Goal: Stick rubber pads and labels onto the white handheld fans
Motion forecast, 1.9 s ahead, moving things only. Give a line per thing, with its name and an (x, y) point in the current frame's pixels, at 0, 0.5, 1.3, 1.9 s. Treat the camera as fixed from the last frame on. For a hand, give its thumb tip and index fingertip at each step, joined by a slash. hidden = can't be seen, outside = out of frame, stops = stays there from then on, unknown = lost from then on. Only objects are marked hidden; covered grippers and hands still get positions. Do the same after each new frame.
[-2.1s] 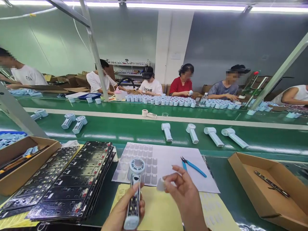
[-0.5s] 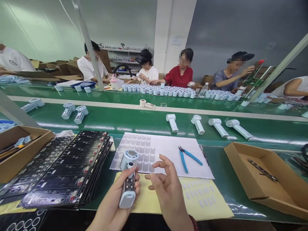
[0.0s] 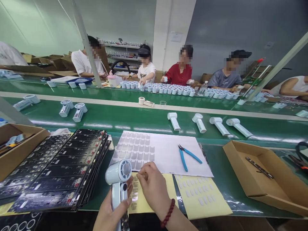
pale blue-white handheld fan: (119, 191) (117, 189) (137, 174) (140, 168)
left hand: (133, 192)/(128, 179) (131, 190)/(127, 178) (132, 161)/(138, 161) (137, 161)/(140, 158)
right hand: (140, 174)/(137, 180) (141, 174)/(140, 180) (141, 187)/(144, 192) (145, 183)/(148, 187)

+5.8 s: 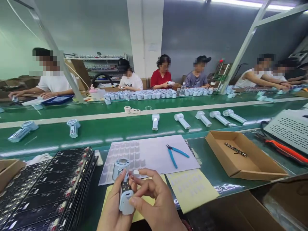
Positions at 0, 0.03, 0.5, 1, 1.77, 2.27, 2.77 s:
pale blue-white handheld fan: (124, 186) (124, 187) (122, 184) (123, 182) (108, 199) (122, 182) (127, 177)
left hand: (128, 174)/(129, 172) (128, 174)/(129, 172) (127, 174)/(128, 173) (125, 179)/(129, 175) (123, 199)/(121, 188) (120, 175)/(125, 173) (125, 174)/(127, 169)
right hand: (132, 202)/(137, 175) (132, 203)/(137, 176) (128, 199)/(134, 174) (120, 200)/(138, 165) (135, 190)/(134, 196) (128, 196)/(131, 197) (132, 191)/(132, 194)

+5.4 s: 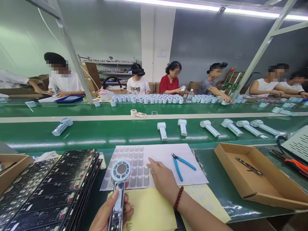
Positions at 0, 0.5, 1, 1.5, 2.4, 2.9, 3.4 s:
pale blue-white handheld fan: (118, 192) (120, 196) (121, 199) (120, 199) (107, 214) (111, 217) (127, 195)
right hand: (153, 171)/(146, 159) (148, 169)/(145, 157) (125, 226)/(131, 187) (122, 224)/(129, 185) (134, 200)/(135, 206) (133, 202)/(136, 208) (125, 213)/(127, 215)

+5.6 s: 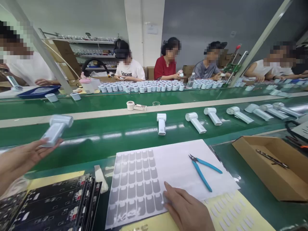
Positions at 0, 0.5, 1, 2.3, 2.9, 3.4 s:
right hand: (169, 200)/(163, 182) (172, 200)/(163, 177) (172, 199)/(165, 172) outside outside outside

